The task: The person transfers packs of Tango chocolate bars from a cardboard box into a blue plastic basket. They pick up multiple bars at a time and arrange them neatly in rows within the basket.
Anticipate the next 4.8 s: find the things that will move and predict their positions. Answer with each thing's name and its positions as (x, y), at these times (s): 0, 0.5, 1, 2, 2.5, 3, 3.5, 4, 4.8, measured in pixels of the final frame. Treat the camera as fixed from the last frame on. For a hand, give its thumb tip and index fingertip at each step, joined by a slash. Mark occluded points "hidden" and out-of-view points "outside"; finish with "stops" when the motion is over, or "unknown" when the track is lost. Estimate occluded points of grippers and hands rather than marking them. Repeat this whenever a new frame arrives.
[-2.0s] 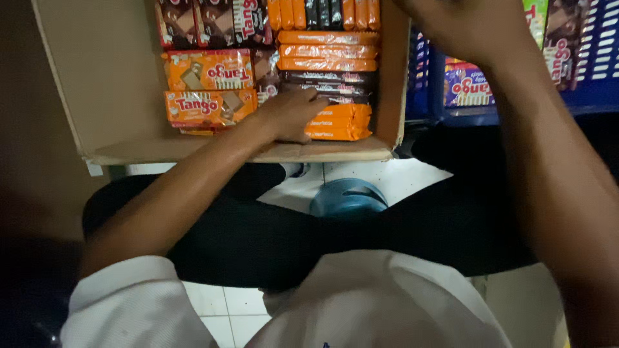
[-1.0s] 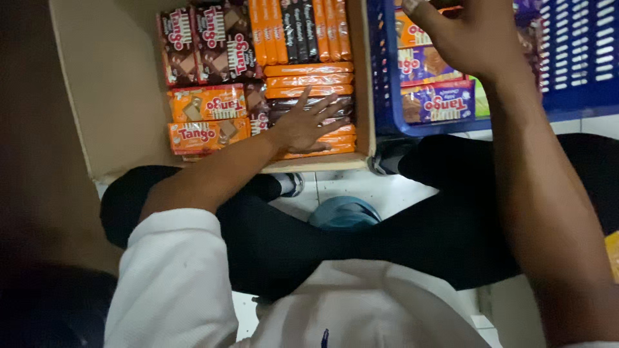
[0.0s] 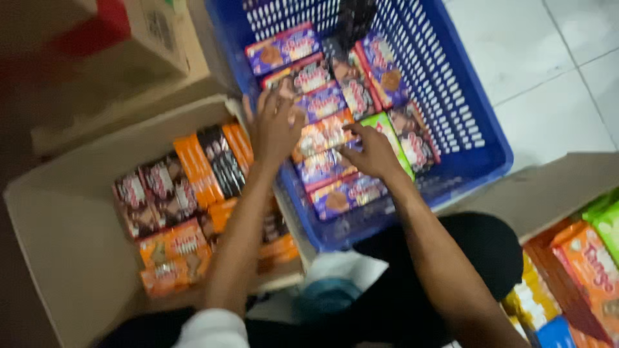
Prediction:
dark brown Tango pack bundle: (356, 19) (353, 9) (345, 7) (260, 110) (122, 249) (140, 210) (154, 188) (136, 188) (136, 171)
left hand: (300, 114)/(294, 106) (312, 124)/(293, 108) (316, 125)/(295, 109) (279, 167)/(227, 133) (145, 249)/(101, 204) (149, 207)/(132, 201) (170, 192)/(150, 183) (142, 201)/(142, 171) (155, 175)/(144, 157)
right hand: (342, 147)/(345, 127) (346, 39)/(371, 11) (341, 33)/(356, 4) (289, 58)/(312, 20) (175, 219)/(173, 156) (236, 214)/(237, 181) (225, 211)/(234, 177) stops

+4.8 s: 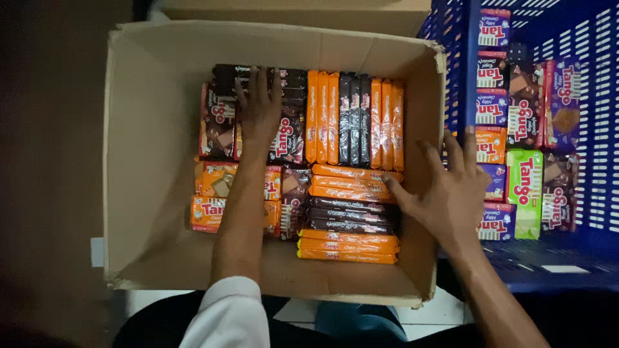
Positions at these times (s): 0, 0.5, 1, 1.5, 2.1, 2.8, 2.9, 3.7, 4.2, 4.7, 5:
dark brown Tango pack bundle: (525, 104) (525, 104) (525, 104) (525, 104) (515, 114) (513, 116) (513, 116) (513, 105) (529, 89) (580, 102) outside
left hand: (271, 95)/(275, 71) (362, 104)/(376, 88) (502, 169)/(510, 152) (505, 163)/(507, 149) (515, 170)/(512, 152) (516, 171)/(507, 153) (515, 169)/(509, 151) (511, 168)/(507, 149) (511, 169)/(502, 153) (519, 170)/(510, 155) (531, 172)/(523, 138)
right hand: (389, 177)/(421, 142) (425, 175)/(449, 139) (617, 154)/(612, 153) (552, 144)/(553, 134) (516, 64)/(508, 70) (514, 58)/(509, 63) (513, 60)/(506, 66) (522, 60)/(515, 64) (548, 35)/(540, 40) (617, 67)/outside outside

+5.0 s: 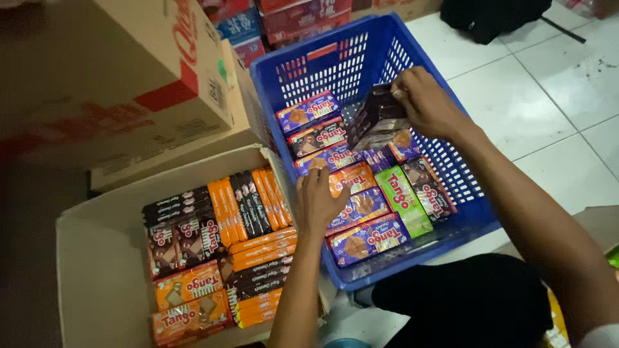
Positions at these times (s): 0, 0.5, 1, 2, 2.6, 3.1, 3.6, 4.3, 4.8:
dark brown Tango pack bundle: (377, 119) (309, 189) (159, 220) (171, 229) stops
purple Tango pack bundle: (404, 143) (404, 143) (404, 143) (404, 143) (404, 143) (404, 143) (404, 143) (404, 143) (384, 121)
left hand: (344, 187)/(327, 169) (323, 238)/(281, 160) (171, 249)/(123, 216) (188, 239)/(168, 210) (170, 241)/(163, 212) (181, 233)/(184, 205) (211, 230)/(194, 199) (334, 188)/(322, 174) (336, 192)/(322, 177)
right hand: (391, 93)/(394, 89) (331, 152)/(335, 158) (254, 225)/(258, 202) (248, 242)/(252, 208) (248, 241)/(254, 206) (245, 241)/(254, 208) (259, 233)/(255, 208) (384, 151)/(398, 145) (368, 147)/(395, 128)

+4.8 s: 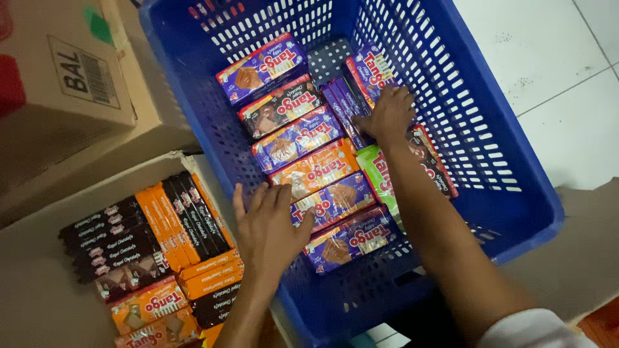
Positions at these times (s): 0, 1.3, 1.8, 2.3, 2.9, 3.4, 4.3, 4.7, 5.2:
purple Tango pack bundle: (374, 82) (370, 73) (319, 102) outside (91, 325) (122, 285) (120, 281) (120, 288) (120, 288)
left hand: (311, 212)/(290, 190) (311, 205)/(291, 193) (293, 208)/(285, 197) outside/(122, 336) (108, 331)/(92, 303) (124, 289)/(123, 262) (160, 286)/(138, 250) (240, 279)/(230, 273) (317, 249)/(295, 224)
right hand: (353, 121)/(389, 91) (359, 103)/(368, 48) (322, 148)/(316, 37) outside (209, 307)/(186, 280) (207, 301)/(194, 272) (212, 298)/(198, 275) (264, 220)/(284, 229) (403, 122)/(388, 110)

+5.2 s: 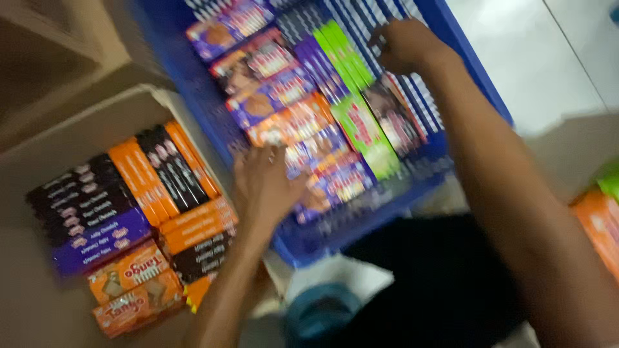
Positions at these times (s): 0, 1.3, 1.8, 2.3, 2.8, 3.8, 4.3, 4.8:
dark brown Tango pack bundle: (395, 116) (400, 124) (403, 120) (414, 110) (319, 180) (118, 294) (143, 285) (165, 271)
left hand: (307, 170)/(285, 148) (312, 170)/(289, 151) (310, 166)/(286, 153) (308, 161)/(285, 146) (252, 229)/(216, 152) (144, 284)/(82, 264) (167, 277)/(122, 253) (182, 272)/(157, 242)
right hand: (384, 53)/(369, 45) (386, 108)/(368, 98) (413, 112)/(384, 98) (434, 120)/(410, 78) (361, 187)/(341, 92) (189, 211)/(180, 167) (199, 210)/(189, 172) (200, 212)/(190, 176)

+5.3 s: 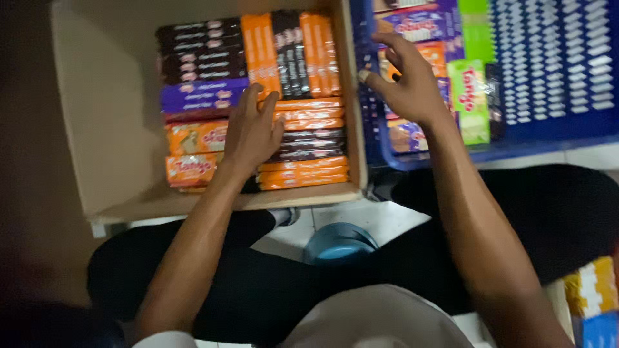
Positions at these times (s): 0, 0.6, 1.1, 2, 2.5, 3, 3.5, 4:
green Tango pack bundle: (470, 102) (470, 102) (455, 107) (465, 96) (480, 61) (491, 14) (287, 120) (139, 127)
left hand: (281, 121)/(277, 96) (429, 134)/(424, 108) (427, 138)/(420, 113) (429, 135)/(420, 113) (430, 127)/(416, 117) (405, 101)/(405, 81) (303, 148)/(229, 71) (169, 137)/(96, 119)
right hand: (372, 74)/(375, 38) (484, 70)/(497, 60) (447, 105)/(464, 109) (441, 95)/(482, 53) (462, 60)/(518, 7) (485, 17)/outside (304, 111)/(336, 28) (299, 100)/(298, 49)

